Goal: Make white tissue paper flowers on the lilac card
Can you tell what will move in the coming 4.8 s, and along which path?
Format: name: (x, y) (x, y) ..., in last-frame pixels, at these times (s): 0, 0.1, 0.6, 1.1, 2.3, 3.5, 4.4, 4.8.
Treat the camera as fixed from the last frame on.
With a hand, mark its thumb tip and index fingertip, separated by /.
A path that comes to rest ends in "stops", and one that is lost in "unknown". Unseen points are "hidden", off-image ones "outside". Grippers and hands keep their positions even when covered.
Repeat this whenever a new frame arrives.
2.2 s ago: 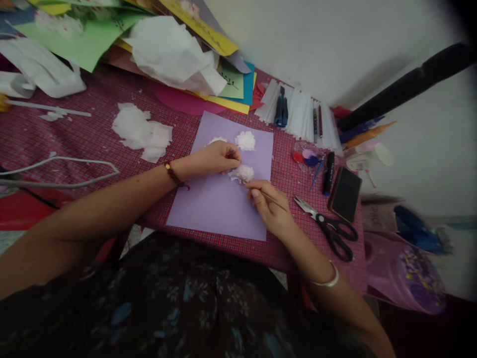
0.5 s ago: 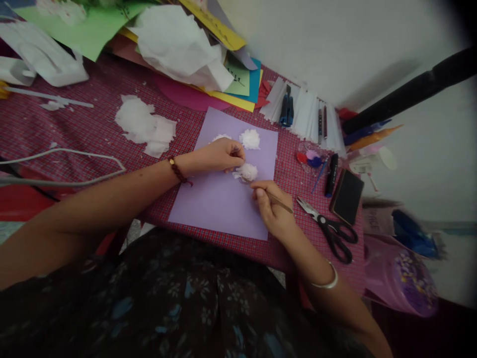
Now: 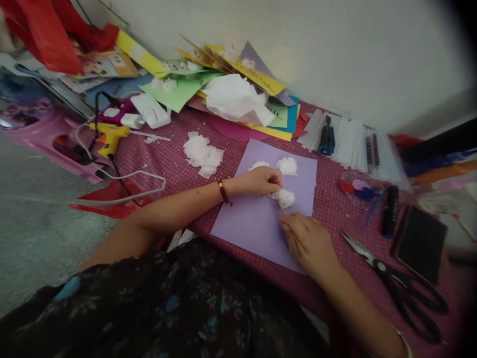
thin wooden stick tool: (289, 227) (290, 225) (328, 221) (328, 223) (328, 223) (326, 215) (322, 223) (299, 226)
small white tissue piece: hidden hidden hidden hidden (231, 182) (270, 203) (279, 203) hidden
left hand: (276, 190)/(278, 193) (272, 185)/(275, 188) (213, 156)/(223, 153) (213, 160)/(217, 158) (224, 183)/(226, 186) (275, 200)/(272, 201) (278, 197)/(279, 199) (285, 189)/(282, 189)
right hand: (285, 226)/(279, 224) (292, 224)/(285, 222) (314, 214)/(301, 215) (314, 216)/(300, 215) (311, 215)/(299, 216) (318, 208)/(303, 209) (310, 215)/(297, 216) (295, 224)/(284, 222)

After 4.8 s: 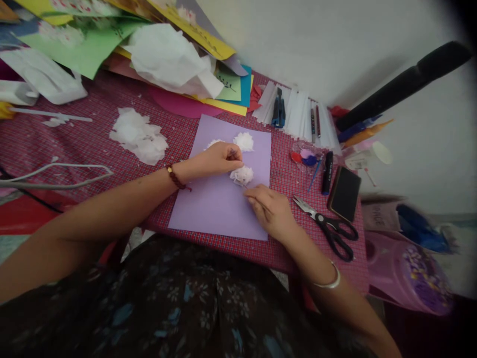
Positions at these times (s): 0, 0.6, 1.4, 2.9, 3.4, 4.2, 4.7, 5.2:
thin wooden stick tool: (255, 200) (276, 198) (277, 191) (277, 198) (280, 192) (282, 186) (278, 183) (278, 183)
small white tissue piece: hidden hidden (187, 167) (258, 186) (236, 162) (234, 176) (235, 176) (242, 188)
left hand: (241, 165)/(238, 167) (237, 161)/(237, 162) (185, 169)/(183, 174) (262, 179)/(252, 176) (241, 159)/(242, 158) (233, 171)/(236, 172) (233, 171)/(235, 173) (240, 182)/(241, 182)
right hand: (251, 199)/(242, 199) (266, 194)/(257, 198) (264, 186)/(256, 193) (265, 193)/(263, 195) (266, 189)/(252, 187) (269, 182)/(257, 186) (264, 179)/(253, 180) (265, 178)/(254, 180)

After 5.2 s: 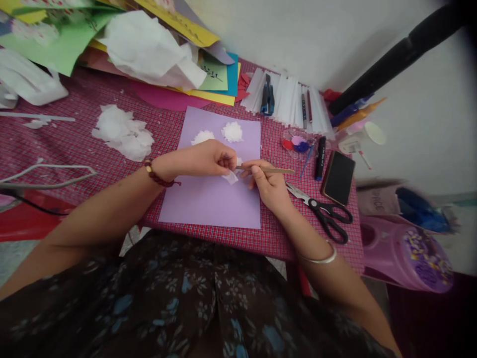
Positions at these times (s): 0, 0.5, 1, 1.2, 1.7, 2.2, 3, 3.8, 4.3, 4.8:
thin wooden stick tool: (265, 170) (274, 172) (261, 175) (255, 184) (269, 181) (265, 177) (270, 175) stops
small white tissue piece: hidden hidden hidden hidden hidden hidden hidden (131, 153) (118, 149) (202, 137)
left hand: (228, 173)/(230, 173) (226, 167)/(228, 168) (229, 164)/(231, 166) (228, 163)/(231, 164) (226, 162)/(230, 165) (183, 156)/(186, 159) (137, 129)/(133, 131) (129, 148)/(131, 144) (124, 139)/(121, 140) (204, 143)/(200, 129)
right hand: (252, 165)/(242, 169) (264, 167)/(252, 170) (250, 173)/(240, 173) (244, 181)/(234, 180) (251, 179)/(242, 178) (252, 174)/(244, 180) (255, 172)/(246, 179) (254, 173)/(246, 178) (255, 173)/(245, 179) (258, 171)/(247, 178)

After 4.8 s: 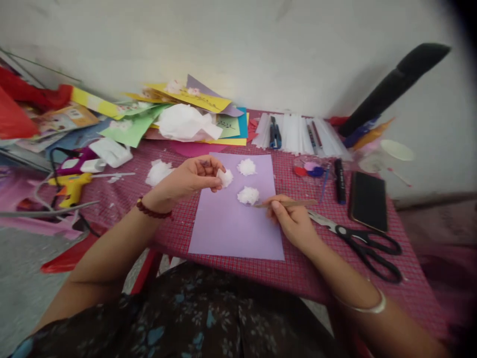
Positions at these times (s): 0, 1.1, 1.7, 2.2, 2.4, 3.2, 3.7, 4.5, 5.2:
thin wooden stick tool: (286, 204) (283, 204) (285, 207) (276, 212) (276, 213) (286, 205) (283, 206) (281, 205) (289, 200)
small white tissue piece: (222, 179) (235, 203) (246, 207) (246, 204) (247, 204) hidden hidden hidden hidden
small white tissue piece: hidden hidden hidden hidden hidden hidden hidden (239, 191) (240, 206)
left hand: (224, 184)/(221, 173) (236, 201)/(237, 200) (241, 200)/(246, 202) (244, 199)/(246, 199) (244, 199)/(246, 199) (184, 163)/(182, 165) (150, 196)/(164, 187) (243, 187)/(237, 184) (242, 207)/(246, 209)
right hand: (272, 201)/(264, 208) (267, 200)/(260, 199) (270, 204)/(265, 205) (263, 211)/(256, 208) (263, 211)/(256, 208) (272, 206)/(267, 210) (267, 206)/(263, 210) (266, 202)/(262, 204) (270, 199)/(266, 201)

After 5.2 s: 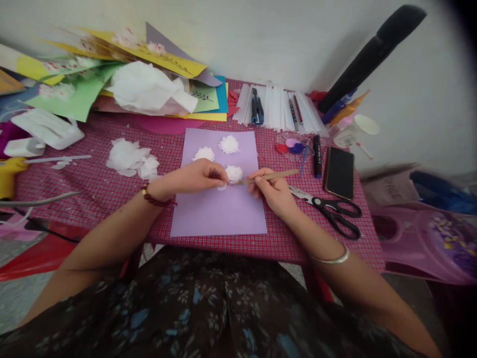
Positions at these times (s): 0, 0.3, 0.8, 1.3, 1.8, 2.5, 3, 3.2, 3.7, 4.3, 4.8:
thin wooden stick tool: (271, 176) (264, 178) (279, 175) (264, 182) (251, 195) (269, 183) (261, 188) (256, 193) (263, 183) (260, 189) (255, 197)
small white tissue piece: (222, 186) (223, 180) (232, 184) (235, 181) hidden hidden hidden hidden hidden hidden hidden
small white tissue piece: hidden hidden (158, 181) (158, 181) (158, 181) (158, 182) (160, 176) (166, 155) (220, 190) (230, 184) (227, 181)
left hand: (225, 187)/(228, 189) (224, 179)/(223, 178) (230, 180)/(231, 184) (230, 179)/(229, 183) (229, 172)/(230, 173) (153, 189)/(161, 183) (155, 178)/(156, 184) (166, 157)/(165, 162) (218, 184)/(219, 189) (223, 179)/(227, 182) (223, 178)/(226, 180)
right hand: (253, 176)/(249, 179) (249, 177)/(243, 178) (261, 172)/(257, 177) (250, 182)/(244, 184) (246, 193)/(237, 191) (251, 183)/(247, 185) (247, 189)/(241, 189) (243, 194)/(234, 191) (250, 182)/(243, 180) (247, 189)/(240, 188) (243, 195)/(234, 193)

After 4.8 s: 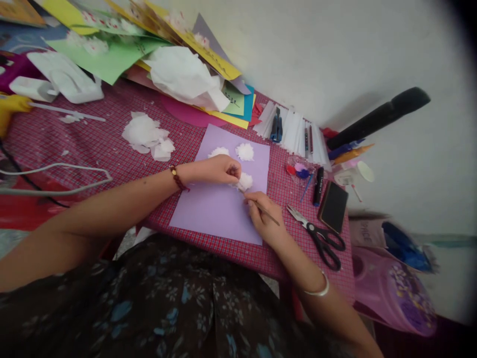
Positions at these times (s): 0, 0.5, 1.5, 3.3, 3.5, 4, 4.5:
thin wooden stick tool: (261, 208) (249, 205) (276, 195) (275, 197) (276, 198) (275, 198) (271, 200)
small white tissue piece: hidden hidden hidden (162, 154) (162, 154) (191, 169) (170, 159)
left hand: (234, 181)/(236, 183) (233, 182)/(235, 183) (170, 152)/(171, 142) (166, 147)/(164, 154) (164, 145)/(162, 152) (191, 155)/(188, 160) (169, 160)/(172, 155)
right hand: (250, 202)/(242, 199) (248, 208)/(239, 202) (263, 193)/(256, 194) (261, 194)/(255, 196) (262, 193)/(254, 196) (264, 193)/(255, 193) (258, 195)/(249, 195)

